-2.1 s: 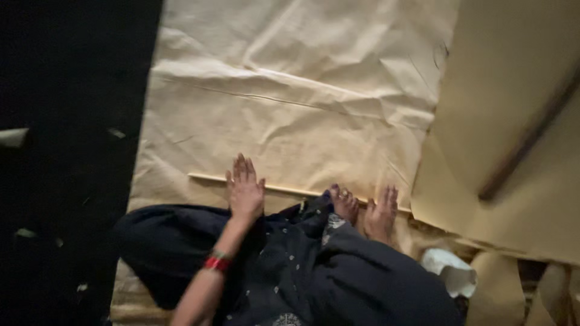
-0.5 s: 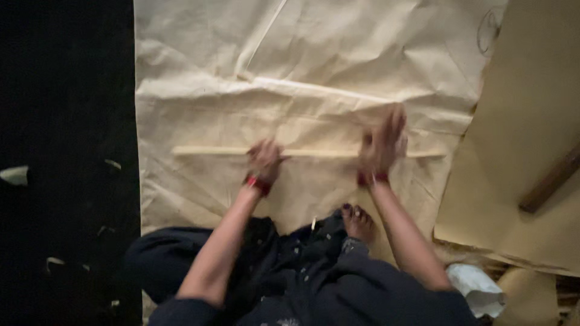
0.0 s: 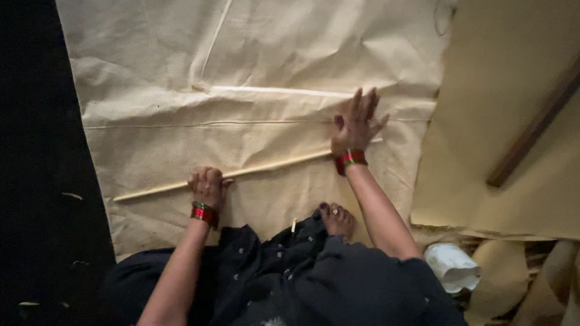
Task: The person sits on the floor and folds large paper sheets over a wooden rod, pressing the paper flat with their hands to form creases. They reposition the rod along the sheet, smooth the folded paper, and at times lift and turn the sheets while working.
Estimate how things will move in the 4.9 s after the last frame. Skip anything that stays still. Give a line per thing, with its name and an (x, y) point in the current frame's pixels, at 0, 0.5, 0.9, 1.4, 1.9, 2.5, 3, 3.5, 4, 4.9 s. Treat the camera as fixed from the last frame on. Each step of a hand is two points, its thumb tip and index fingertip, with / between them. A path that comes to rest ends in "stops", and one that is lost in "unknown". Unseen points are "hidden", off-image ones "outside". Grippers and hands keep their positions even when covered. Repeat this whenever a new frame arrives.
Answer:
thin rod rolled in tan paper: (252, 169) (271, 190) (274, 164) (276, 128) (268, 148) (260, 166) (261, 161) (263, 169) (261, 185) (261, 181)
left hand: (233, 176)/(221, 171) (266, 181)/(252, 166) (256, 142)/(233, 123) (249, 101)/(229, 84) (252, 145)/(245, 141) (233, 170)/(233, 167) (229, 166)/(231, 162) (240, 177)/(238, 169) (240, 197)/(241, 185) (191, 190)/(171, 180)
right hand: (339, 119)/(362, 90) (341, 129)/(363, 106) (305, 137)/(324, 110) (295, 98)/(316, 67) (322, 101)/(350, 77) (330, 134)/(355, 110) (322, 161)/(315, 158) (318, 166)/(317, 166) (321, 183)/(315, 168) (417, 251)/(433, 242)

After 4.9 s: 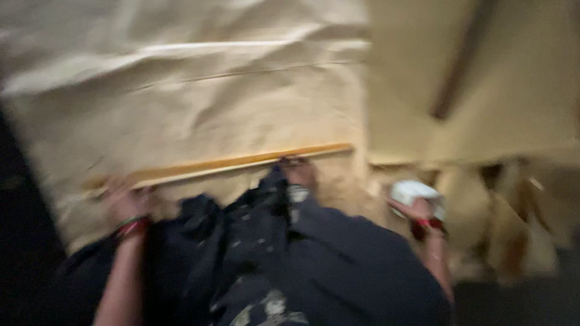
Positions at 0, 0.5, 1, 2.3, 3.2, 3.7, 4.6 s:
thin rod rolled in tan paper: (227, 164) (237, 151) (243, 142) (218, 152) (231, 149) (219, 148) (215, 152)
left hand: (153, 179)/(129, 171) (175, 164)/(122, 162) (135, 164)/(142, 152) (142, 164)/(145, 150) (141, 167)/(139, 152) (142, 164)/(137, 152) (160, 161)/(140, 154)
right hand: (392, 210)/(406, 200) (390, 137)/(394, 120) (194, 141)/(162, 148) (133, 152)/(107, 159) (170, 139)/(152, 152) (198, 139)/(174, 150) (233, 143)/(215, 151)

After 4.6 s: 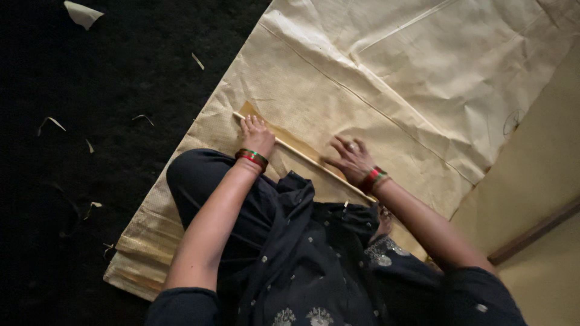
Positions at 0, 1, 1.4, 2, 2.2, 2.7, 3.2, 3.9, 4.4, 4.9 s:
thin rod rolled in tan paper: (317, 160) (328, 168) (309, 166) (286, 163) (287, 165) (306, 171) (324, 174) (322, 177) (311, 175) (306, 172)
left hand: (271, 132)/(261, 116) (278, 134)/(258, 112) (248, 139)/(239, 122) (218, 135)/(221, 126) (233, 129)/(223, 108) (281, 165)/(278, 166) (303, 168)/(303, 155) (299, 172)/(306, 163) (291, 174)/(299, 163) (286, 173)/(294, 162)
right hand: (338, 165)/(320, 159) (377, 193)/(361, 181) (465, 295)/(465, 287) (383, 309)/(406, 301) (400, 312)/(420, 307) (448, 285)/(446, 265) (352, 184)/(344, 180) (387, 208)/(375, 204) (406, 224)/(388, 218) (418, 232)/(398, 225)

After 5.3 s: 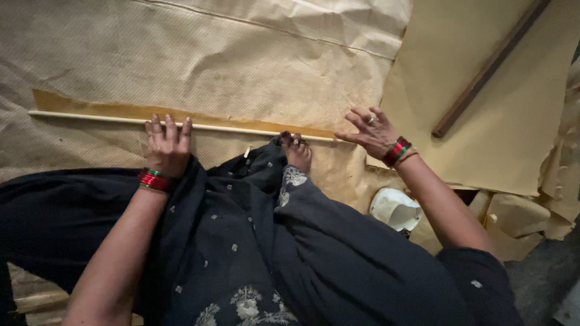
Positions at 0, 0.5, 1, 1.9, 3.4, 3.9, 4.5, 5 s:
thin rod rolled in tan paper: (201, 125) (203, 125) (213, 121) (213, 118) (222, 127) (234, 81) (226, 19) (213, 128)
left hand: (185, 136)/(187, 118) (186, 135)/(189, 118) (198, 130)/(199, 112) (207, 127)/(207, 109) (197, 123)/(171, 93) (178, 49)/(147, 10) (220, 29)/(210, 11) (183, 132)/(160, 109)
right hand: (367, 134)/(341, 135) (382, 139)/(355, 136) (270, 121)/(245, 118) (249, 124)/(233, 120) (315, 116)/(345, 100) (287, 58)/(319, 41) outside (313, 123)/(338, 104)

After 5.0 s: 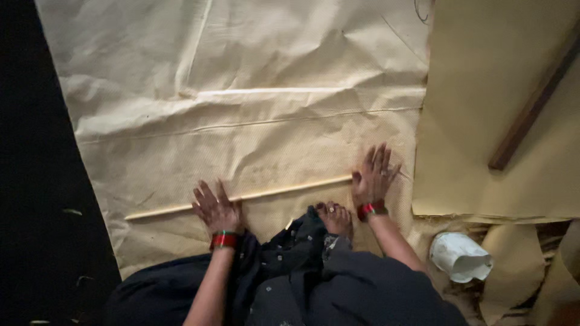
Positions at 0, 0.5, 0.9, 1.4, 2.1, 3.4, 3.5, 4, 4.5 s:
thin rod rolled in tan paper: (263, 194) (253, 153) (264, 184) (256, 151) (268, 175) (257, 158) (253, 150) (266, 178) (259, 135)
left hand: (240, 199)/(219, 185) (208, 128)/(184, 110) (233, 186)/(211, 173) (214, 115)/(188, 98) (235, 173)/(219, 158) (193, 125)/(167, 106) (178, 114)/(151, 97) (190, 186)/(154, 178) (147, 105)/(104, 90)
right hand: (353, 169)/(374, 146) (342, 102)/(377, 67) (340, 159)/(366, 134) (335, 101)/(355, 71) (337, 149)/(360, 128) (347, 102)/(371, 79) (347, 97)/(376, 72) (355, 157)/(377, 133) (354, 80)/(389, 51)

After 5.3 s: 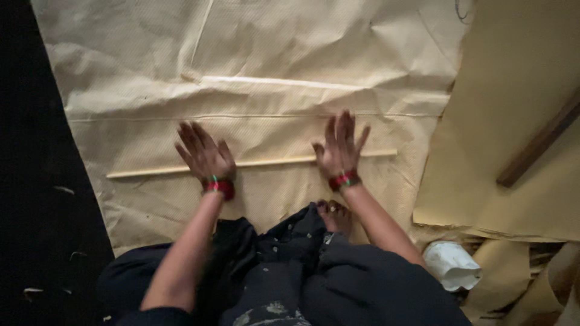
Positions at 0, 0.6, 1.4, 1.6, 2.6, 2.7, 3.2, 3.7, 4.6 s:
thin rod rolled in tan paper: (258, 164) (260, 188) (256, 150) (260, 179) (269, 178) (269, 173) (274, 149) (274, 173) (300, 246)
left hand: (219, 139)/(190, 123) (277, 185)/(258, 166) (240, 153)/(221, 146) (237, 167)/(216, 150) (218, 170)/(191, 154) (212, 163)/(182, 146) (207, 124)/(173, 101) (277, 172)/(270, 172) (252, 173)/(259, 168)
right hand: (311, 142)/(332, 112) (341, 181)/(361, 156) (335, 147)/(350, 124) (340, 165)/(356, 141) (347, 168)/(370, 145) (349, 160)/(378, 139) (346, 122)/(371, 96) (400, 154)/(403, 154) unknown

